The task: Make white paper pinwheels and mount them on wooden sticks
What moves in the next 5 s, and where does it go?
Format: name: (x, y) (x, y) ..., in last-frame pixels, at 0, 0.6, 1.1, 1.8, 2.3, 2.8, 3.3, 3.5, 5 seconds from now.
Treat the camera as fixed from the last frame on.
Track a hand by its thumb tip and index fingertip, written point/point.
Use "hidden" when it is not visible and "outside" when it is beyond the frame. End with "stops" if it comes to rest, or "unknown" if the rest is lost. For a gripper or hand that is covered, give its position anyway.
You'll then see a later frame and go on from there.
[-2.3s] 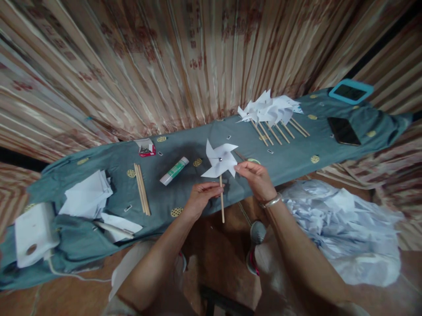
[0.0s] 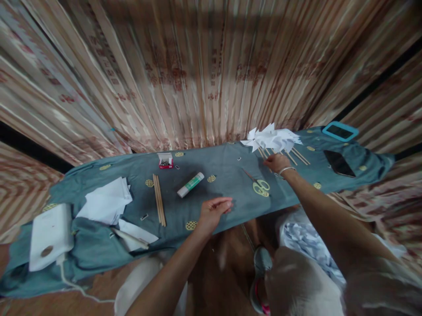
white paper square: (107, 201) (107, 201) (107, 201) (107, 201) (107, 201) (110, 203) (101, 203) (162, 183) (221, 200)
left hand: (234, 201)/(232, 200) (234, 205)/(232, 203) outside (112, 205)/(112, 206) (115, 201)/(119, 198) (110, 202)/(110, 204) (98, 200)/(100, 198) (163, 204)/(167, 202) (215, 210)/(219, 201)
right hand: (263, 162)/(266, 164) (264, 161)/(268, 162) (224, 200)/(222, 199) (220, 199)/(219, 198) (220, 200)/(219, 198) (221, 200)/(220, 198) (222, 201)/(220, 199) (226, 201)/(224, 193) (227, 198)/(226, 200)

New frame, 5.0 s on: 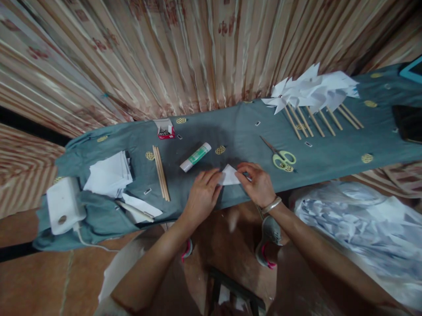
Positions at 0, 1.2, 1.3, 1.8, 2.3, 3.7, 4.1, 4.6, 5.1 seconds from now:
white paper square: (229, 176) (227, 174) (227, 174) (232, 177) (231, 178) (235, 186) (228, 183) (225, 181) (225, 180)
left hand: (222, 187)/(227, 176) (233, 206)/(235, 187) (233, 206)/(235, 187) (227, 206)/(231, 187) (212, 204)/(217, 190) (227, 199)/(228, 195) (220, 192)/(222, 184) (218, 192)/(222, 185) (217, 190)/(220, 185)
right hand: (236, 173)/(236, 176) (235, 170)/(235, 174) (235, 170)/(235, 174) (248, 176)/(249, 165) (249, 179)/(247, 170) (245, 194)/(238, 193) (236, 179)/(234, 181) (232, 176)/(233, 177) (232, 175)/(233, 176)

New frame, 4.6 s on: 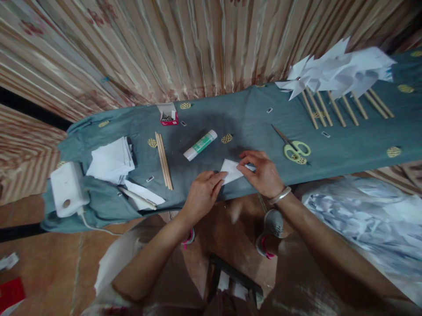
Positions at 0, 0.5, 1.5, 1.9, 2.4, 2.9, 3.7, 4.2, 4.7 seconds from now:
white paper square: (231, 170) (231, 170) (235, 167) (236, 169) (234, 172) (231, 174) (244, 159) (223, 138) (221, 138)
green-handled scissors: (291, 146) (291, 146) (291, 146) (291, 146) (291, 146) (291, 146) (289, 144) (266, 156) (261, 187)
left hand: (223, 182)/(226, 175) (222, 180)/(225, 175) (231, 194)/(236, 176) (226, 194)/(232, 179) (210, 199)/(220, 186) (216, 178)/(215, 163) (245, 164)/(237, 164) (221, 142)/(216, 141) (219, 143)/(214, 142)
right hand: (238, 166)/(239, 167) (238, 165)/(239, 167) (236, 168)/(237, 164) (245, 169)/(247, 158) (260, 166)/(254, 162) (249, 176)/(246, 174) (294, 152)/(293, 144) (273, 166)/(267, 156) (264, 205)/(245, 186)

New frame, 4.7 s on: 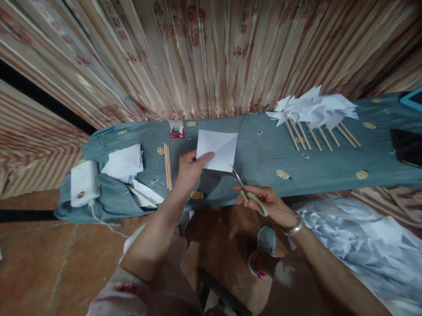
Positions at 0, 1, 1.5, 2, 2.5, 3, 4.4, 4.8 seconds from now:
white paper square: (217, 150) (223, 154) (223, 154) (226, 157) (229, 159) (228, 159) (242, 190) (250, 172)
green-handled scissors: (245, 191) (244, 190) (245, 191) (245, 191) (245, 190) (245, 190) (269, 172) (277, 165)
left hand: (215, 154)/(212, 153) (221, 158)/(219, 158) (222, 158)/(219, 158) (224, 161)/(221, 160) (226, 163)/(223, 162) (226, 163)/(224, 162) (236, 190)/(233, 191) (243, 177)/(243, 174)
right hand: (245, 204)/(234, 191) (245, 203)/(234, 192) (242, 204)/(234, 191) (242, 205)/(234, 192) (242, 205)/(235, 192) (242, 204)/(235, 192) (258, 188)/(259, 170) (260, 171)/(266, 166)

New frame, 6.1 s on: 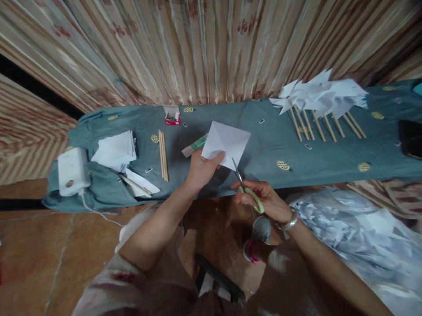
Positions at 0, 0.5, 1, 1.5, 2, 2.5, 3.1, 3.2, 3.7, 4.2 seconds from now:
green-handled scissors: (243, 186) (244, 186) (244, 186) (243, 186) (243, 185) (244, 185) (244, 184) (244, 184) (243, 185) (267, 172)
right hand: (238, 198)/(232, 193) (237, 197)/(233, 192) (237, 197)/(232, 192) (236, 198)/(233, 192) (236, 198)/(233, 192) (235, 196)/(234, 191) (236, 196)/(234, 190) (236, 196)/(234, 191) (235, 197)/(233, 192) (263, 180)/(254, 174)

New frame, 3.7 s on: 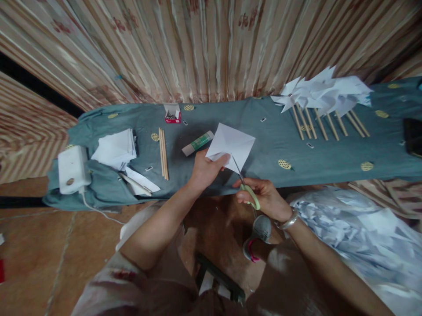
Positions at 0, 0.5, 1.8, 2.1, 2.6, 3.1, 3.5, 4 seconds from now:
white paper square: (230, 148) (227, 147) (233, 145) (225, 139) (231, 144) (232, 145) (231, 144) (234, 148)
green-handled scissors: (244, 183) (268, 171) (264, 159) (252, 183) stops
left hand: (230, 155)/(223, 159) (227, 153)/(220, 153) (230, 150)/(227, 150) (220, 146)/(218, 146) (227, 150)/(225, 150) (227, 151)/(225, 151) (227, 151)/(225, 150) (231, 154)/(227, 154)
right hand: (235, 196)/(233, 191) (264, 179)/(255, 173) (255, 163)/(250, 161) (248, 192)/(238, 186) (248, 193)/(239, 188) stops

